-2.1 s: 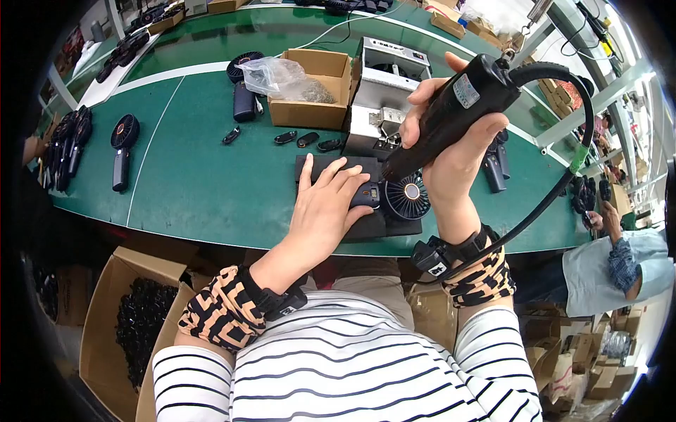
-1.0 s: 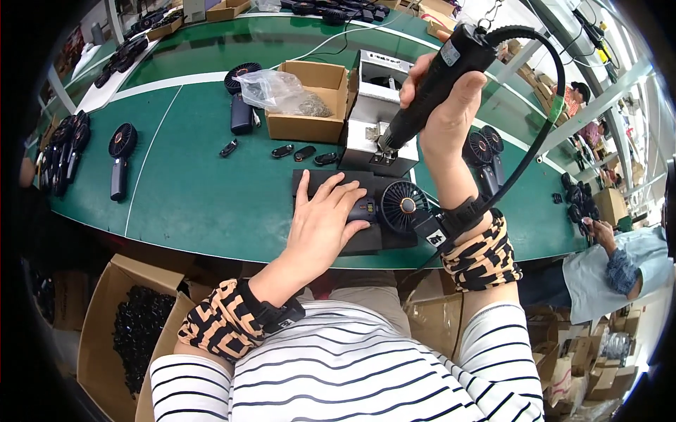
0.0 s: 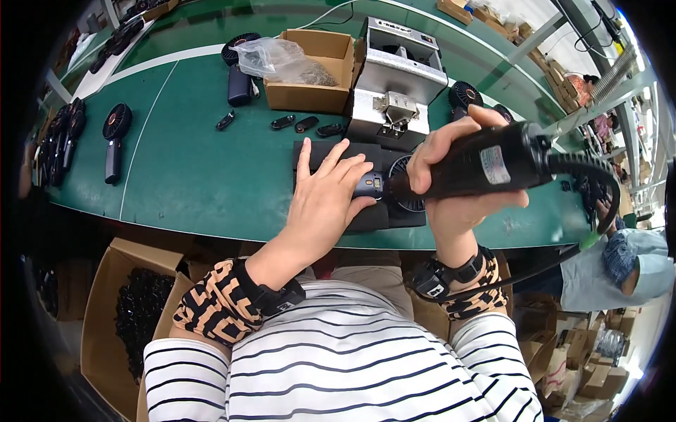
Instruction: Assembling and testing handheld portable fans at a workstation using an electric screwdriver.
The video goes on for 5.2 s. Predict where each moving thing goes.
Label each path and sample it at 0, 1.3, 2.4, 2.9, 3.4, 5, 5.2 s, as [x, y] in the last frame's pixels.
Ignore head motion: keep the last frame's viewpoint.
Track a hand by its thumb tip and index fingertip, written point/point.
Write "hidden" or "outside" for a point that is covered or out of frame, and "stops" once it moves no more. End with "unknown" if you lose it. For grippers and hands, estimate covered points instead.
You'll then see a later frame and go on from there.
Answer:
black electric screwdriver: [475, 164] [459, 114] [467, 129] [515, 42] [479, 10] stops
navy handheld fan: [380, 186] [383, 185] [392, 181] [391, 171] [302, 117] [439, 203] [438, 204]
left hand: [367, 199]/[368, 165] [369, 199]/[368, 165] [365, 202]/[370, 165] [355, 190]/[354, 159] [307, 156]/[296, 140] [382, 217]/[381, 196] [381, 217]/[381, 196]
right hand: [540, 207]/[458, 96] [520, 133]/[453, 55] [517, 146]/[434, 79] [583, 103]/[559, 46] [435, 167]/[432, 154] [431, 178]/[419, 163] [432, 179]/[417, 163]

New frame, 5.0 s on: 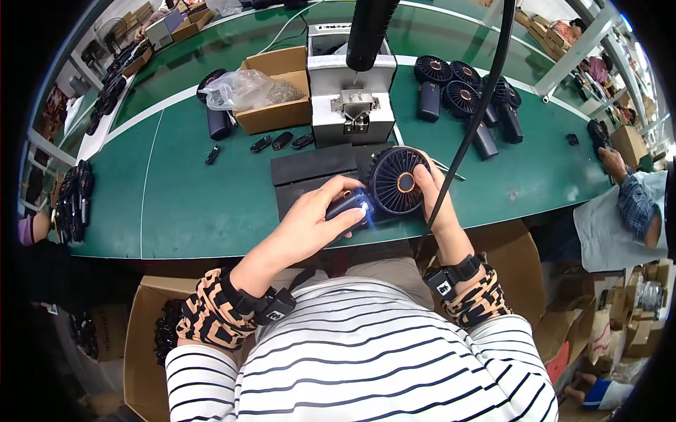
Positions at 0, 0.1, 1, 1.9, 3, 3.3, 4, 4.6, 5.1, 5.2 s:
black electric screwdriver: [370, 23] [370, 23] [370, 23] [370, 23] [370, 23] [386, 9] [382, 51] [395, 99] [387, 64] [387, 34]
navy handheld fan: [378, 194] [375, 195] [532, 158] [535, 158] [564, 164] stops
left hand: [362, 214]/[361, 194] [361, 215]/[360, 194] [329, 193]/[341, 180] [348, 214]/[354, 199] [343, 204]/[349, 160] [340, 206]/[332, 165] [349, 199]/[341, 166] stops
right hand: [411, 164]/[398, 151] [411, 165]/[396, 153] [558, 178]/[541, 171] [511, 135]/[511, 129] [406, 4]/outside outside [430, 20]/outside [456, 95]/[370, 54] [444, 44]/[365, 16] [448, 15]/outside

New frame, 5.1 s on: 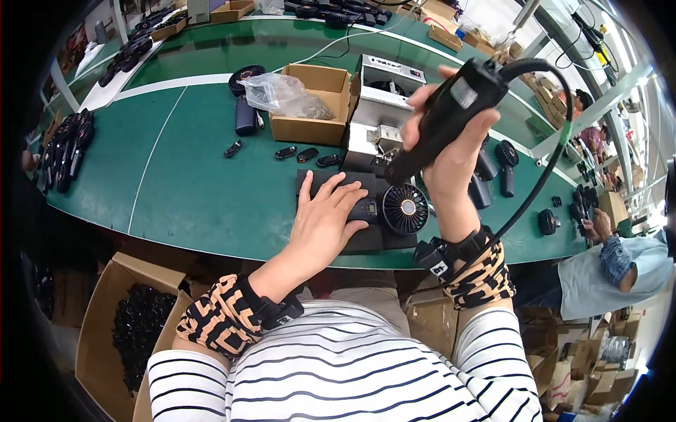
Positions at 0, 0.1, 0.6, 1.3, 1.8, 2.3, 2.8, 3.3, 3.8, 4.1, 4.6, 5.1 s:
black electric screwdriver: [447, 119] [455, 95] [455, 144] [451, 182] [451, 161] [447, 61] stops
navy handheld fan: [381, 210] [382, 209] [381, 210] [379, 210] [379, 207] [347, 190] [277, 168] [223, 154] [300, 178] [339, 199] [334, 201] [330, 198]
navy handheld fan: [450, 182] [450, 182] [450, 182] [450, 182] [450, 182] [450, 182] [441, 182] [479, 179] [429, 197] [436, 203] [441, 205] [441, 205]
left hand: [360, 224]/[361, 193] [362, 224]/[362, 192] [360, 222]/[363, 191] [361, 225]/[365, 191] [361, 224]/[371, 189] [336, 211]/[326, 195] [274, 192]/[272, 186] [221, 170]/[224, 172] [286, 198]/[292, 196] [313, 207]/[333, 213] [317, 215]/[332, 214] [304, 201]/[329, 217]
right hand: [502, 121]/[435, 70] [511, 101]/[453, 45] [516, 159]/[449, 79] [512, 209]/[443, 126] [518, 176]/[439, 111] [466, 144]/[464, 121] [425, 188]/[443, 158] [470, 180]/[483, 158] [411, 205]/[424, 173] [419, 191]/[423, 170] [407, 201]/[404, 189] [407, 201]/[403, 192]

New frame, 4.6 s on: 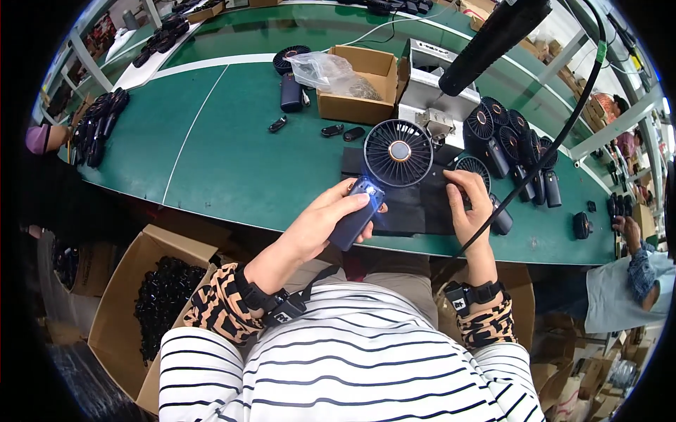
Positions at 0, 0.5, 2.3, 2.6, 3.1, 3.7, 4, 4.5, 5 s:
navy handheld fan: [379, 179] [376, 177] [406, 211] [403, 212] [403, 212] [401, 213] [399, 212] [239, 114] [159, 120]
left hand: [362, 192]/[375, 193] [349, 178]/[373, 196] [391, 229]/[390, 216] [387, 230]/[384, 218] [390, 231]/[388, 220] [388, 233]/[386, 220] [387, 231]/[385, 221] [215, 130]/[217, 117] [157, 121]/[144, 114]
right hand: [450, 187]/[448, 174] [450, 187]/[447, 177] [436, 192]/[439, 159] [434, 192]/[437, 160] [435, 191]/[436, 160] [432, 193]/[433, 162] [431, 191]/[432, 160] [441, 187]/[444, 162] [448, 187]/[478, 150]

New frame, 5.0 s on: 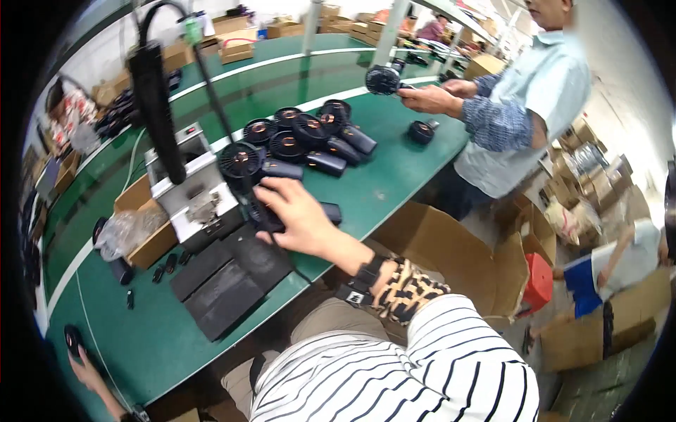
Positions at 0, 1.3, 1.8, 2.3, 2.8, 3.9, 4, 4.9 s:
black electric screwdriver: [155, 108] [214, 117] [222, 138] [238, 169] [258, 188] [264, 183] [267, 182] [273, 187]
navy handheld fan: [285, 215] [246, 261] [245, 260] [245, 262] [247, 262] [244, 262] stops
left hand: [76, 348]/[66, 348] [241, 286]/[220, 263] [242, 280]/[220, 259] [242, 281]/[222, 259] [244, 283]/[224, 261] [240, 281]/[220, 261] [242, 282]/[221, 260] [247, 287]/[239, 284]
right hand: [264, 235]/[256, 188] [180, 104]/[169, 116] [197, 129]/[166, 119] [222, 175]/[178, 153] [264, 195]/[198, 178] [255, 221]/[192, 165] [261, 218]/[196, 163] [270, 223]/[182, 171]

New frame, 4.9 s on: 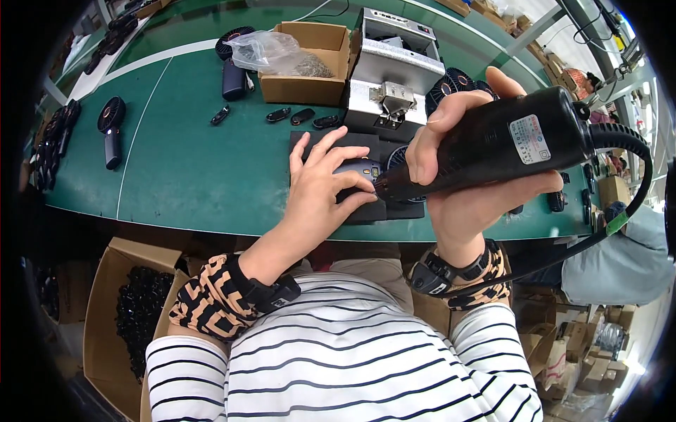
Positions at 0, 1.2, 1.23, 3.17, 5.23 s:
black electric screwdriver: [491, 143] [486, 176] [485, 182] [478, 12] [478, 12]
left hand: [367, 199]/[363, 191] [363, 195]/[371, 156] [363, 196]/[370, 155] [235, 123]/[225, 85] [333, 186]/[337, 184]
right hand: [577, 195]/[473, 58] [544, 238]/[477, 107] [543, 233]/[472, 105] [426, 190]/[433, 183] unknown

